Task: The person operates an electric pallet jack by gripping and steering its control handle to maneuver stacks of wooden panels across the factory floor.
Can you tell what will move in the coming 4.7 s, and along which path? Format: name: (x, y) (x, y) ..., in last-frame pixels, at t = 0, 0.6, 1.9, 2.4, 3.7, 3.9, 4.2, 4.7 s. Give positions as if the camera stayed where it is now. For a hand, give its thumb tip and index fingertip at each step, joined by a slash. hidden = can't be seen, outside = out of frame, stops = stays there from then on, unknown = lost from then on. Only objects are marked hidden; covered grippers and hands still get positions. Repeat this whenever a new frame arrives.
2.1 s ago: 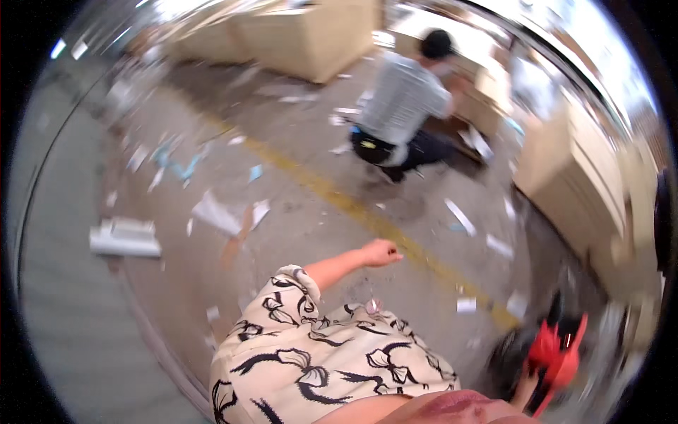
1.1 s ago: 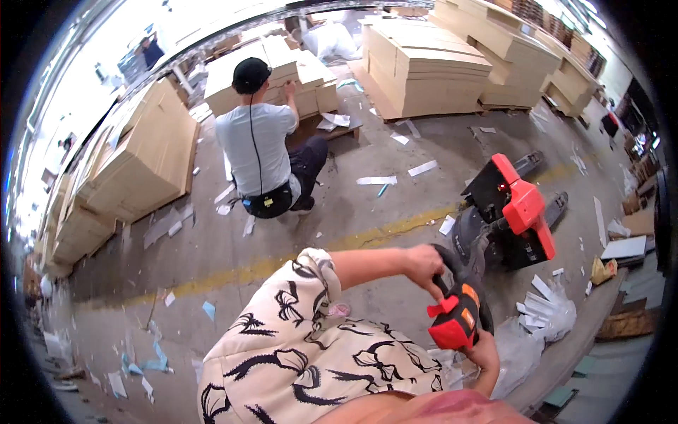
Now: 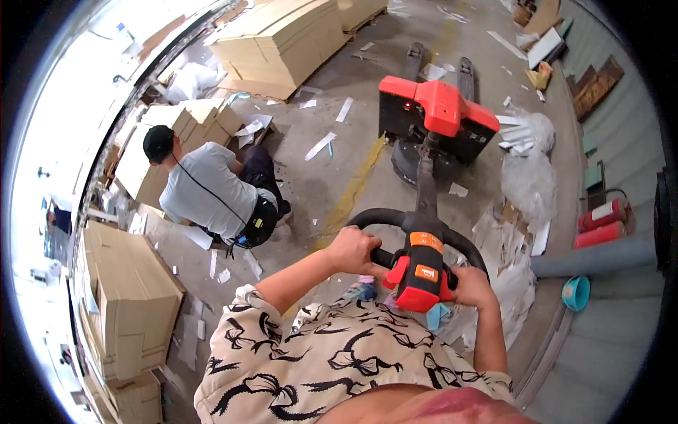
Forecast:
red and black electric pallet jack: (434, 129) (362, 129) (385, 136) (375, 135) (362, 128) (353, 127) (340, 130) (340, 144)
left hand: (384, 276)/(366, 252) (313, 206)/(302, 185) (307, 218)/(292, 192) (303, 216)/(294, 193) (319, 217)/(309, 194) (321, 219)/(311, 194) (318, 231)/(322, 200) (313, 258)/(315, 226)
right hand: (438, 295)/(451, 281) (364, 258)/(377, 250) (399, 227)/(394, 232) (359, 253)/(374, 227) (385, 210)/(384, 214) (401, 246)/(406, 238) (382, 278)/(397, 257) (369, 298)/(385, 283)

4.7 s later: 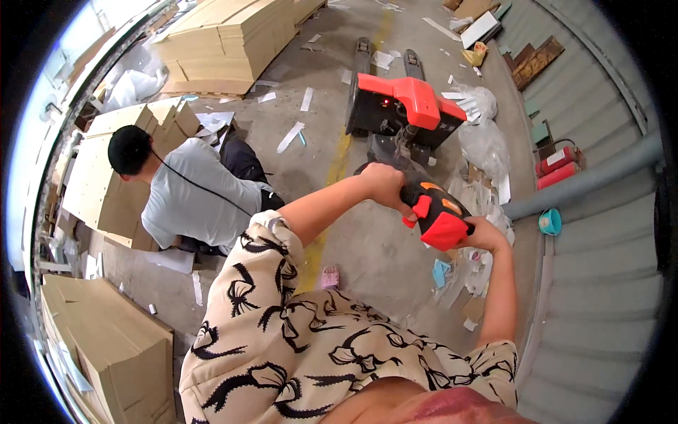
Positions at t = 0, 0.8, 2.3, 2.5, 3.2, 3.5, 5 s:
red and black electric pallet jack: (408, 117) (404, 150) (448, 92) (457, 85) (473, 62) (480, 56) (474, 35)
left hand: (409, 222)/(390, 196) (313, 247)/(298, 224) (424, 81)/(398, 88) (462, 96)/(432, 101) (499, 82)/(472, 85) (499, 74)/(477, 75) (513, 52)/(498, 57)
right hand: (454, 247)/(457, 232) (376, 290)/(386, 288) (469, 120)/(460, 153) (499, 138)/(493, 157) (521, 110)/(520, 120) (522, 92)/(517, 99) (523, 69)/(523, 72)

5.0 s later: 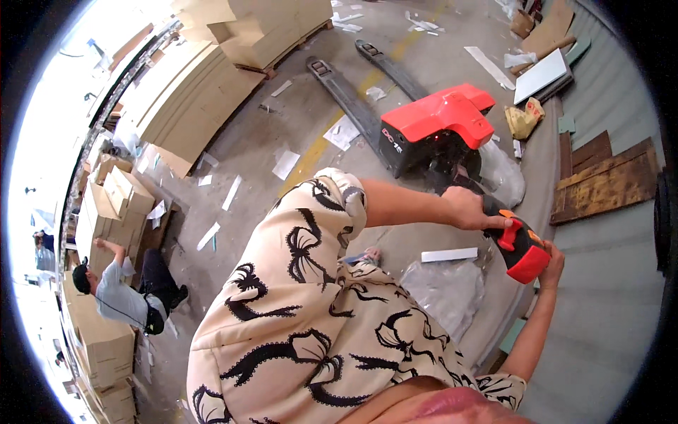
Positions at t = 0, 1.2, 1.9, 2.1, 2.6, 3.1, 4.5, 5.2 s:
red and black electric pallet jack: (436, 136) (477, 57) (453, 34) (449, 22) (434, 2) outside outside outside
left hand: (507, 228)/(467, 220) (567, 114)/(552, 121) (542, 58)/(533, 71) (526, 40)/(518, 51) (496, 30)/(489, 38) (448, 25)/(438, 30) (418, 1)/(403, 4) (452, 12)/(438, 17)
right hand: (542, 244)/(540, 246) (581, 111)/(576, 112) (548, 56)/(543, 51) (533, 39)/(527, 36) (494, 21)/(490, 23) (458, 23)/(451, 20) (423, 1)/(418, 1) (459, 8)/(452, 7)

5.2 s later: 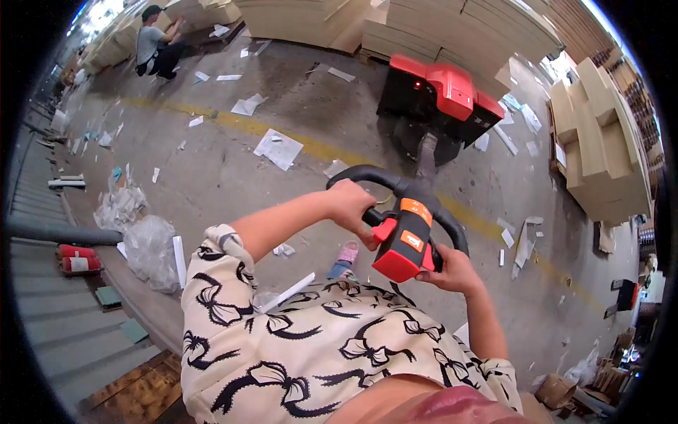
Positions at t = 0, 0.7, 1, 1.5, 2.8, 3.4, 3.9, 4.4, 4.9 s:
red and black electric pallet jack: (438, 108) (467, 143) (467, 183) (469, 206) (480, 133) (443, 78) (450, 64) (454, 69) (458, 72)
left hand: (369, 250)/(355, 216) (356, 283)/(349, 263) (366, 337)/(355, 307) (450, 367)/(426, 353) (428, 230)/(397, 217) (379, 159)/(351, 152) (378, 170)/(357, 148) (376, 176)/(366, 148) (369, 171)/(363, 146)
right hand: (417, 276)/(433, 262) (410, 308)/(427, 296) (418, 342)/(434, 332) (483, 352)/(499, 342) (477, 242)/(490, 237) (429, 189)/(442, 196) (420, 187)/(441, 190) (446, 149)/(432, 150) (428, 146)/(420, 144)

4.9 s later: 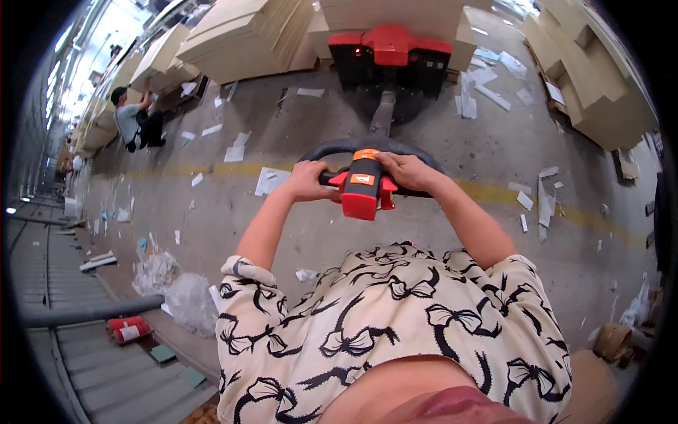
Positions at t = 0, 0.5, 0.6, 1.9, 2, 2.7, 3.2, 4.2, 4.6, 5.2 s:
red and black electric pallet jack: (389, 66) (394, 64) (396, 64) (372, 62) (368, 65) (365, 68) (399, 74) (402, 187) (354, 210) (304, 181)
stepped stack of wooden panels on a pallet: (394, 15) (394, 5) (396, 4) outside outside outside outside (408, 20) (408, 30) (386, 32)
left hand: (336, 197)/(327, 175) (337, 193)/(324, 169) (338, 192)/(325, 169) (349, 182)/(331, 161) (350, 183)/(333, 161) (363, 187)/(343, 165) (384, 204)/(367, 186) (429, 325)/(402, 310) (401, 354)/(387, 334) (316, 346)/(318, 326)
right hand: (380, 157)/(378, 154) (380, 151)/(377, 148) (382, 150)/(378, 147) (393, 139)/(389, 140) (392, 138)/(388, 139) (412, 183)/(424, 168) (437, 204)/(449, 187) (476, 314)/(480, 299) (464, 340)/(470, 322) (399, 355)/(411, 344)

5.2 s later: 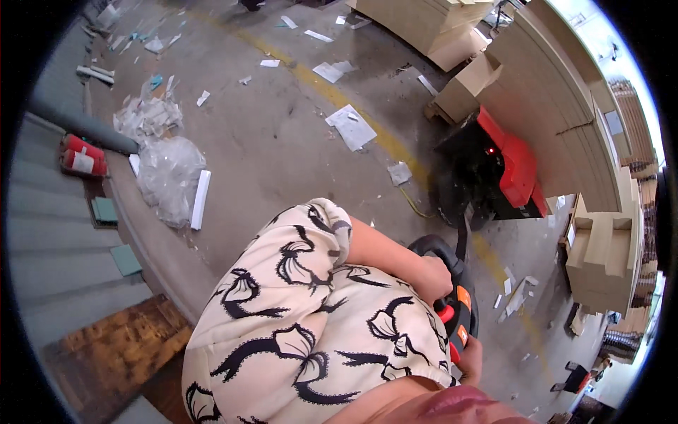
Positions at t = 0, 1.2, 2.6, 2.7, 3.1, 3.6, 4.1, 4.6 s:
red and black electric pallet jack: (493, 175) (401, 161) (207, 79) (209, 76) (232, 72) (207, 60) (166, 37) (171, 29)
stepped stack of wooden panels on a pallet: (551, 127) (459, 98) (250, 22) (251, 18) (297, 1) outside outside outside
left hand: (428, 313)/(429, 293) (214, 246)/(232, 234) (170, 78)/(182, 75) (169, 80)/(182, 78) (164, 95)/(178, 95) (161, 77)/(174, 77) (134, 58)/(153, 56) (136, 44)/(153, 47)
right hand: (448, 346)/(458, 340) (236, 307)/(250, 312) (138, 117)/(143, 127) (138, 116)/(143, 128) (143, 131)/(148, 136) (142, 105)/(146, 116) (119, 89)/(119, 93) (116, 81)/(119, 87)

